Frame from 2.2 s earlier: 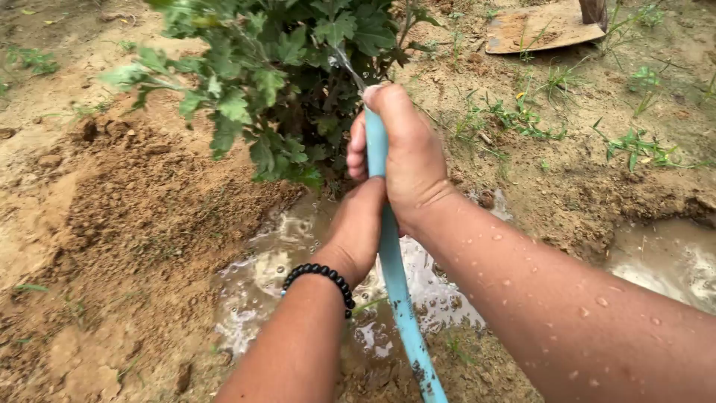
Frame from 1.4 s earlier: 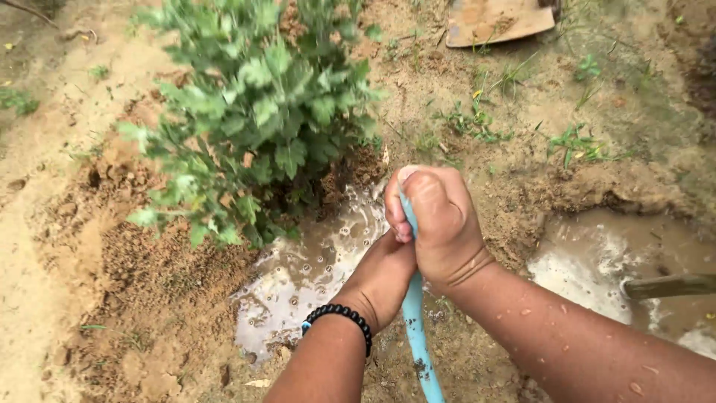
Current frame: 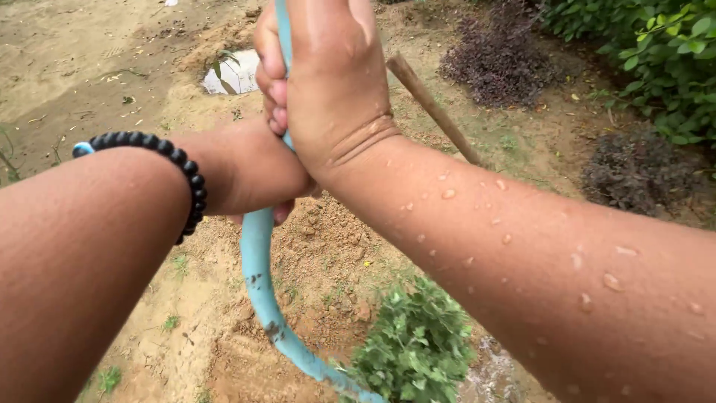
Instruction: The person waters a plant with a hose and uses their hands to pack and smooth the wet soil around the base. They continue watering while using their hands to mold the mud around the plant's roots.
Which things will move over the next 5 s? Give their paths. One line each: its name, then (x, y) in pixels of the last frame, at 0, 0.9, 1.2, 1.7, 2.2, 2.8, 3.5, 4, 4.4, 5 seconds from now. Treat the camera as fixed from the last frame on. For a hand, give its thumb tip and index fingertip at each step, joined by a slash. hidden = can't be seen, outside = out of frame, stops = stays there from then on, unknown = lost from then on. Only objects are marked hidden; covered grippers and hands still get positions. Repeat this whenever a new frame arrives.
light blue garden hose: (257, 269) (142, 14) (228, 20) (304, 60) (324, 71) (341, 76) (342, 71) (341, 75) (336, 89) (325, 71)
left hand: (317, 178)/(306, 183) (226, 51)/(224, 56) (269, 46)/(269, 58) (303, 43)/(311, 47) (305, 62)/(317, 69) (334, 61)/(336, 71) (348, 78)/(350, 81) (344, 77)/(350, 78) (342, 68)/(347, 68) (341, 58)/(342, 58)
right hand: outside/(278, 68) outside/(218, 1) outside/(245, 1) (315, 42)/(315, 54) (320, 65)/(328, 71) (336, 71)/(344, 72) (340, 75)/(349, 85) (339, 84)/(345, 86) (340, 78)/(348, 76) (329, 66)/(332, 66)

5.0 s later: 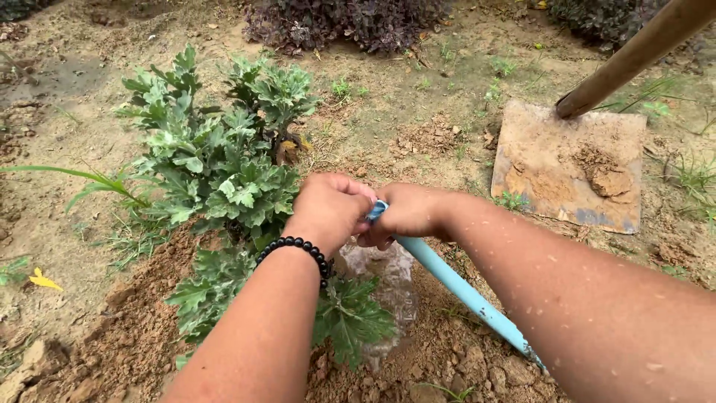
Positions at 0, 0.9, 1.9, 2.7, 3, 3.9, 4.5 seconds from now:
light blue garden hose: (442, 272) (469, 276) (469, 276) (482, 277) (457, 283) stops
left hand: (370, 200)/(374, 199) (403, 202)/(405, 187) (384, 222)/(387, 210) (206, 279)/(214, 284) (236, 286)/(243, 286) (153, 288)/(168, 290) (135, 290)/(154, 292)
right hand: (378, 245)/(365, 238) (404, 234)/(411, 224) (398, 254)/(399, 233) (290, 303)/(298, 284) (268, 284)/(270, 254) (195, 311)/(231, 277) (215, 284)/(238, 272)

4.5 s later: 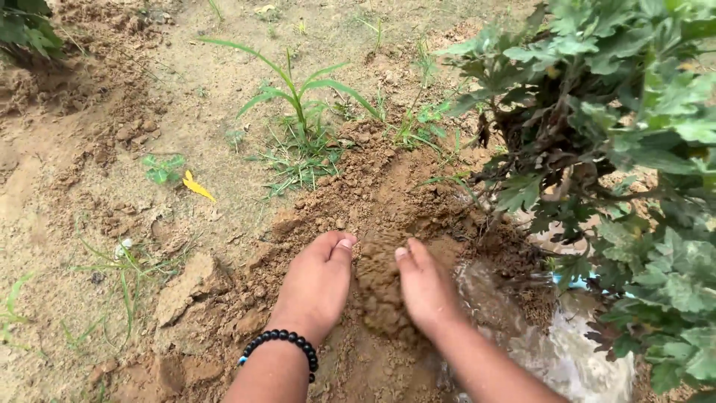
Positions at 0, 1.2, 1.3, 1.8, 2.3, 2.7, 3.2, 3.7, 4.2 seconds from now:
left hand: (346, 240)/(348, 244) (452, 208)/(441, 213) (432, 211)/(425, 216) (338, 224)/(339, 218) (331, 208)/(339, 200) (371, 200)/(376, 201) (379, 261)/(376, 251) (322, 312)/(331, 285) (339, 369)/(348, 335)
right hand: (400, 248)/(410, 237) (422, 332)/(425, 292) (472, 298)/(472, 263) (435, 216)/(443, 211) (338, 243)/(371, 213) (465, 301)/(456, 279) (405, 327)/(394, 301) (481, 297)/(467, 278) (483, 342)/(479, 327)

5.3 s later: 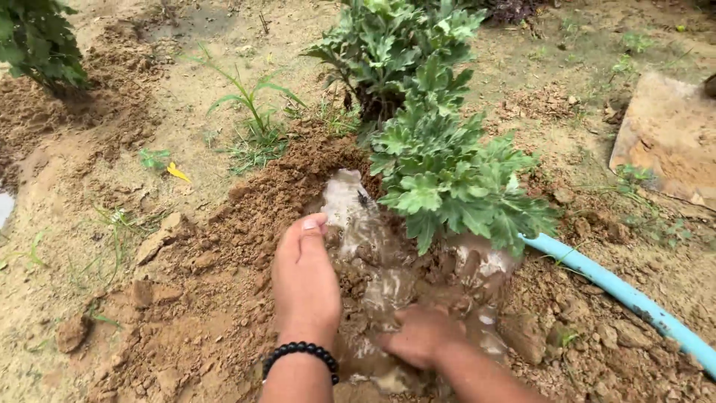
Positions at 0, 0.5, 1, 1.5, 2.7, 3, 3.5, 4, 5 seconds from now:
light blue garden hose: (610, 283) (610, 283) (610, 283) (483, 230) (575, 239) (602, 234) (619, 246) (611, 235) (505, 178)
left hand: (305, 223)/(324, 220) (395, 241)/(386, 233) (420, 241)/(405, 243) (408, 276)/(400, 281) (480, 255)/(497, 225) (493, 257)/(498, 232) (521, 284)/(500, 247) (514, 273)/(495, 242) (485, 173)/(513, 174)
right hand: (373, 336)/(395, 320) (442, 311)/(438, 293) (460, 359)/(450, 340) (521, 246)/(515, 236) unknown

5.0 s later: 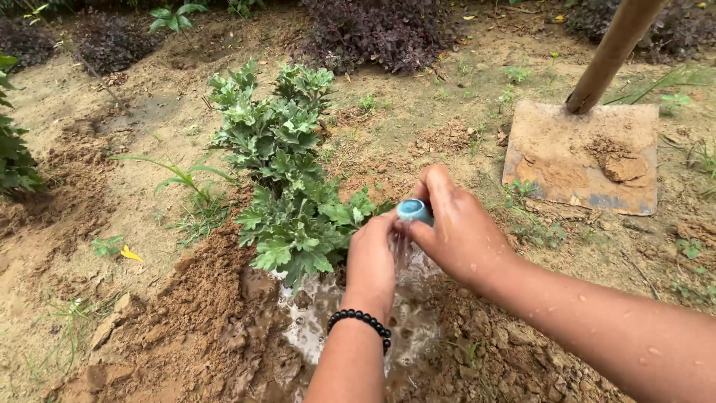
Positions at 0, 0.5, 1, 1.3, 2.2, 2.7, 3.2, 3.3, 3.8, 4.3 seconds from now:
light blue garden hose: (412, 212) (455, 294) (493, 313) (528, 221) (562, 216) (523, 237) (489, 242) (490, 240) (504, 254) (419, 255)
left hand: (386, 212)/(411, 210) (387, 207)/(410, 227) (384, 234)/(405, 237) (372, 228)/(389, 241) (369, 271)/(375, 264) (383, 282)/(394, 268) (399, 270)/(393, 262) (405, 269)/(401, 266) (398, 274)/(393, 266) (397, 286)/(399, 262)
right hand: (403, 222)/(429, 193) (416, 223)/(420, 213) (401, 268)/(391, 240) (426, 245)/(404, 234) (435, 240)/(458, 234) (418, 278)/(435, 262) (427, 303)/(418, 304) (416, 315)/(404, 310) (443, 273)/(432, 276) (414, 269)/(434, 250)

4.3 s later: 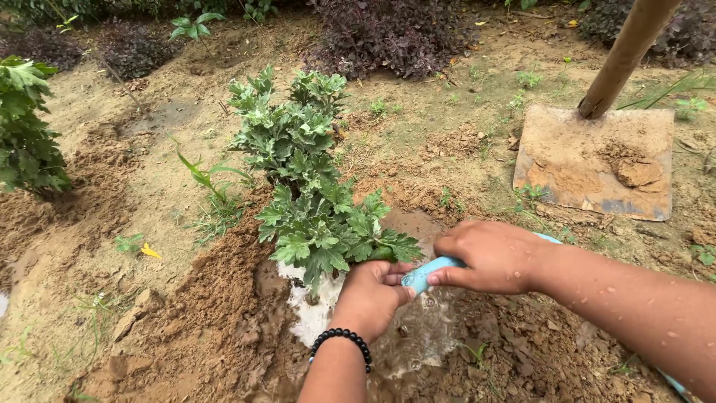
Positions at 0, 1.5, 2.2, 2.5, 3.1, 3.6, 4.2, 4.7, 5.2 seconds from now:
light blue garden hose: (436, 269) (612, 223) (609, 225) (604, 228) (559, 241) (537, 247) (532, 233) (522, 235) (528, 246)
left hand: (413, 298)/(415, 273) (377, 270)/(377, 280) (374, 267)/(374, 264) (377, 265)/(375, 264) (410, 263)/(418, 277) (421, 279)/(412, 292) (477, 257)/(473, 258) (458, 246)/(460, 246) (429, 257)/(438, 252)
right hand: (431, 282)/(451, 263) (486, 246)/(514, 235) (487, 258)/(516, 248) (485, 267)/(508, 257) (457, 291)/(474, 271) (440, 283)/(446, 261) (408, 299)/(401, 282) (448, 288)/(441, 285) (466, 260)/(436, 240)

